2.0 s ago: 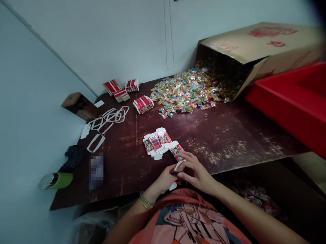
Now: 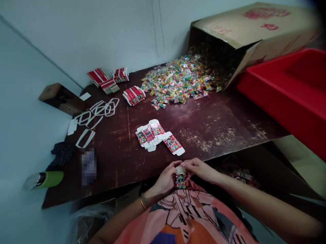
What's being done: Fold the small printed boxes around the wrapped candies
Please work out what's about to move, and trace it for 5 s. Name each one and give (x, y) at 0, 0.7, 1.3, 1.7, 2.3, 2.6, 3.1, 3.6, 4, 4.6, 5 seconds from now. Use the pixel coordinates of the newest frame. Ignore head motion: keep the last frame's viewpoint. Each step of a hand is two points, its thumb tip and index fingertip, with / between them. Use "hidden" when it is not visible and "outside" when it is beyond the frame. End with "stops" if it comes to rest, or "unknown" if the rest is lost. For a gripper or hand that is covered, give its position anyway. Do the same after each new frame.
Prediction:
small colorful printed box: (181, 179) (176, 178) (161, 166) (170, 151) (173, 161) (179, 163) (178, 165) (199, 165) hidden hidden hidden
small colorful printed box: (174, 144) (174, 144) (174, 144) (174, 144) (174, 144) (174, 144) (174, 144) (174, 144) (174, 144) (171, 150) (182, 142)
pinkish wrapped candy: hidden hidden (190, 106) (193, 157) hidden hidden hidden hidden hidden hidden hidden
left hand: (178, 172)/(182, 163) (181, 180)/(181, 159) (163, 174)/(165, 166) (174, 158)/(173, 150) (181, 166)/(179, 154) (177, 155)/(184, 159) (178, 163)/(185, 160) (185, 170)/(187, 159) (168, 156)/(171, 156) (175, 151)/(176, 150) (168, 145)/(167, 138)
right hand: (181, 165)/(181, 174) (179, 179)/(171, 177) (188, 108)/(189, 104) (197, 170)/(190, 165) (180, 157)/(176, 157) (186, 159)/(183, 154) (184, 162)/(177, 160) (210, 158)/(202, 154) (186, 158)/(181, 148) (178, 157)/(177, 145) (185, 141)/(186, 132)

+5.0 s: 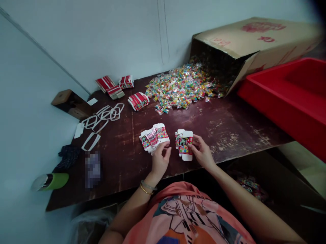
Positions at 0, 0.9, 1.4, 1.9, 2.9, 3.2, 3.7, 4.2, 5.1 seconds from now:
small colorful printed box: (186, 145) (184, 170) (184, 180) (182, 184) (180, 182) (179, 181) (167, 181) (166, 155) (177, 163)
pinkish wrapped candy: hidden hidden hidden hidden hidden hidden (198, 104) (200, 134) hidden
left hand: (172, 148)/(170, 142) (193, 169)/(188, 171) (185, 178)/(178, 165) (180, 179)/(181, 179) (180, 180)/(176, 163) (180, 180)/(178, 165) (160, 185)/(164, 180) (168, 162)/(170, 155) (182, 165)/(183, 158)
right hand: (189, 145)/(189, 137) (189, 163)/(187, 162) (190, 171)/(189, 171) (186, 176)/(183, 173) (180, 173)/(177, 176) (183, 178)/(177, 180) (195, 108)/(195, 104) (197, 144)/(194, 137) (185, 155)/(181, 155)

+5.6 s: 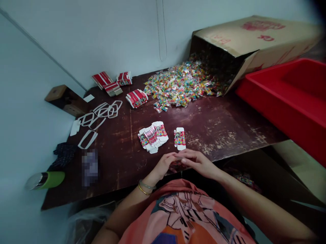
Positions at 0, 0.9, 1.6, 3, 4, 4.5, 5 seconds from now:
small colorful printed box: (180, 138) (180, 138) (175, 162) (183, 175) (179, 182) (167, 180) (160, 162)
left hand: (178, 158)/(183, 159) (175, 153)/(178, 151) (178, 160)/(184, 160) (184, 173)/(180, 164) (177, 177)/(179, 163) (162, 184)/(169, 169) (163, 169)/(162, 160)
right hand: (182, 160)/(177, 160) (226, 160)/(221, 156) (187, 184)/(180, 179) (191, 166)/(189, 162) (180, 172)/(174, 173) (182, 127)/(178, 122) (184, 123)/(181, 119)

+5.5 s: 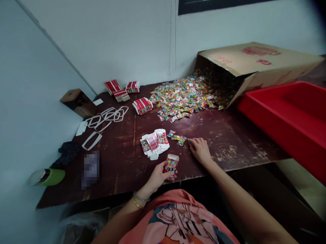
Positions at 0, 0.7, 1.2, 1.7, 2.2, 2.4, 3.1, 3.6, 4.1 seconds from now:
small colorful printed box: (172, 165) (174, 170) (174, 173) (176, 172) (176, 173) (176, 177) hidden hidden hidden
small colorful printed box: hidden hidden hidden hidden (162, 138) (162, 138) (160, 138) (155, 162) (173, 181)
left hand: (176, 172)/(174, 165) (178, 177)/(178, 164) (172, 162)/(179, 169) (175, 168)/(180, 168) (176, 174)/(182, 168) (181, 173)/(185, 169) (171, 171)/(174, 169) (161, 165)/(164, 160) (186, 183)/(186, 176)
right hand: (192, 145)/(189, 142) (176, 161)/(176, 160) (181, 167)/(179, 164) (179, 170)/(176, 165) (180, 168)/(174, 166) (180, 170)/(174, 163) (165, 146)/(160, 140) (162, 172)/(157, 167) (178, 177)/(178, 179)

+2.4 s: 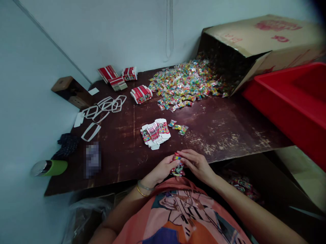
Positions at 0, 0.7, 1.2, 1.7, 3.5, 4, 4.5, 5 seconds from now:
small colorful printed box: (162, 127) (160, 128) (156, 152) (176, 171) (189, 179) (188, 183) (166, 182) (170, 150)
yellow-green wrapped candy: (177, 127) (177, 127) (177, 127) (177, 127) (177, 127) (177, 127) (176, 127) (190, 161)
yellow wrapped candy: (183, 129) (183, 129) (183, 129) (183, 129) (183, 129) (183, 129) (181, 133) (178, 141)
left hand: (183, 162)/(186, 158) (172, 160)/(175, 158) (162, 155)/(164, 149) (187, 171)/(188, 165) unknown
right hand: (182, 159)/(175, 153) (165, 136)/(160, 130) (164, 161)/(158, 157) (180, 166)/(180, 167) (184, 163)/(183, 173) (184, 173)/(177, 168) (183, 139)/(180, 130) (192, 163)/(187, 159)

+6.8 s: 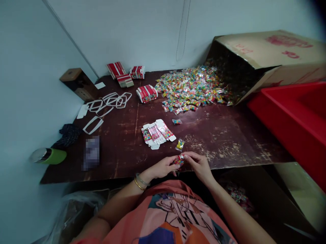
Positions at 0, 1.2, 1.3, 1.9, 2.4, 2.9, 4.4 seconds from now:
small colorful printed box: (166, 131) (162, 154) (165, 159) (174, 172) (178, 176) (172, 183) (180, 160)
left hand: (182, 167)/(187, 162) (162, 147)/(167, 142) (169, 154)/(172, 148) (180, 180)/(178, 174) (178, 171)/(178, 169) (173, 175)/(174, 163) (185, 169)/(186, 156)
right hand: (185, 157)/(181, 156) (170, 161)/(165, 157) (172, 164)/(166, 157) (174, 169)/(175, 169) (186, 169)/(183, 169) (173, 175)/(174, 182) (189, 149)/(188, 147)

